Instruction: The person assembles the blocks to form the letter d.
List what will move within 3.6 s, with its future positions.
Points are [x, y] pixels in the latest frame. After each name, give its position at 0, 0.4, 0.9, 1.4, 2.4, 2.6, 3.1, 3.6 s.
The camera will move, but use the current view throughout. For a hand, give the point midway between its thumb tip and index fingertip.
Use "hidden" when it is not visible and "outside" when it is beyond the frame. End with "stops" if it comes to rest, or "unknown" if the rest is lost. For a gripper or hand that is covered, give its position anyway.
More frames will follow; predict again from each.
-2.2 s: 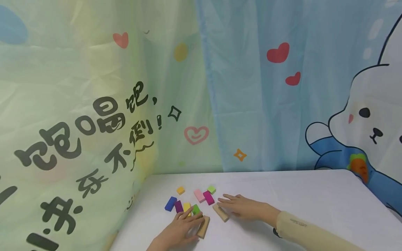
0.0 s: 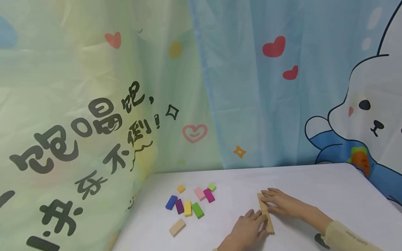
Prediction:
long wooden block: [263, 203] [265, 204] [266, 205] [268, 207] [269, 212] stops
long wooden block: [269, 223] [270, 225] [273, 227] [274, 230] [275, 235] stops
light pink block: [200, 193] [200, 193] [200, 193] [200, 193] [200, 193] [203, 195] [208, 211] [237, 206]
left hand: [271, 222] [272, 223] [274, 225] [275, 227] [224, 198] [207, 190] [213, 212] [243, 212]
right hand: [266, 202] [269, 204] [269, 205] [272, 210] unknown

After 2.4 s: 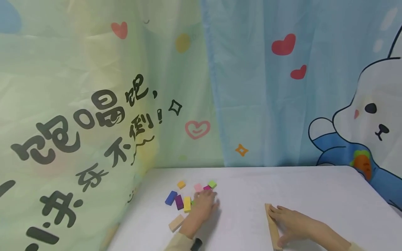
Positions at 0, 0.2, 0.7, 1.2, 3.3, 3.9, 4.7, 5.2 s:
light pink block: [199, 188] [203, 193] [208, 209] [237, 205] [266, 197] stops
magenta block: [207, 188] [207, 188] [207, 188] [207, 188] [210, 192] [256, 185] [264, 185] [264, 185]
left hand: [224, 197] [207, 188] [212, 210] [243, 212] [214, 194] [258, 189] [264, 191] [265, 191]

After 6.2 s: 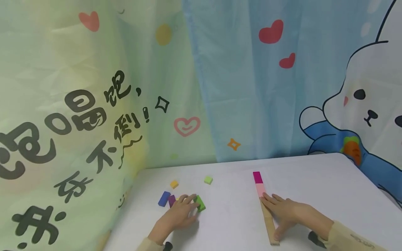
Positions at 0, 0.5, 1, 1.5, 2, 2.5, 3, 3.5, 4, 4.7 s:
green rectangular block: [200, 204] [238, 196] [248, 196] [252, 198] stops
yellow rectangular block: [181, 204] [181, 204] [181, 204] [181, 204] [181, 204] [181, 204] [181, 200] [210, 199] [232, 199] [235, 201]
left hand: [203, 207] [243, 202] [257, 204] [261, 205] [260, 204] [253, 200] [191, 203] [218, 202] [239, 205] [243, 205]

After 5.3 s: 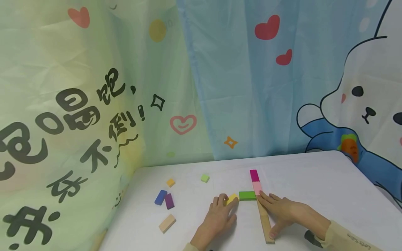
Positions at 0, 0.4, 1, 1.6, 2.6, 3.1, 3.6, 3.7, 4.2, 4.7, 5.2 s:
purple block: [169, 201] [169, 201] [168, 197] [197, 204] [220, 213] stops
pale wooden block: [167, 223] [167, 223] [167, 223] [167, 223] [167, 223] [167, 223] [167, 223] [167, 223] [169, 220] [170, 221] [196, 227]
left hand: [240, 204] [240, 204] [192, 196] [206, 210] [226, 221] [229, 221] [230, 222] [229, 220] [183, 222] [184, 226] [207, 236]

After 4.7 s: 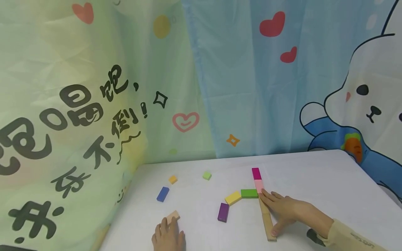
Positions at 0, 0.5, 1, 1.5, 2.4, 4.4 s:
pale wooden block: [173, 218] [199, 224] [213, 229] [228, 234] [229, 233] hidden
left hand: [185, 223] [209, 233] unknown

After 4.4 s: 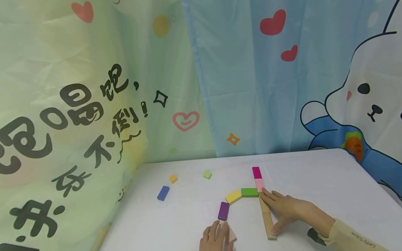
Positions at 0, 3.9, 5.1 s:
small orange-yellow block: [173, 179] [173, 179] [194, 206]

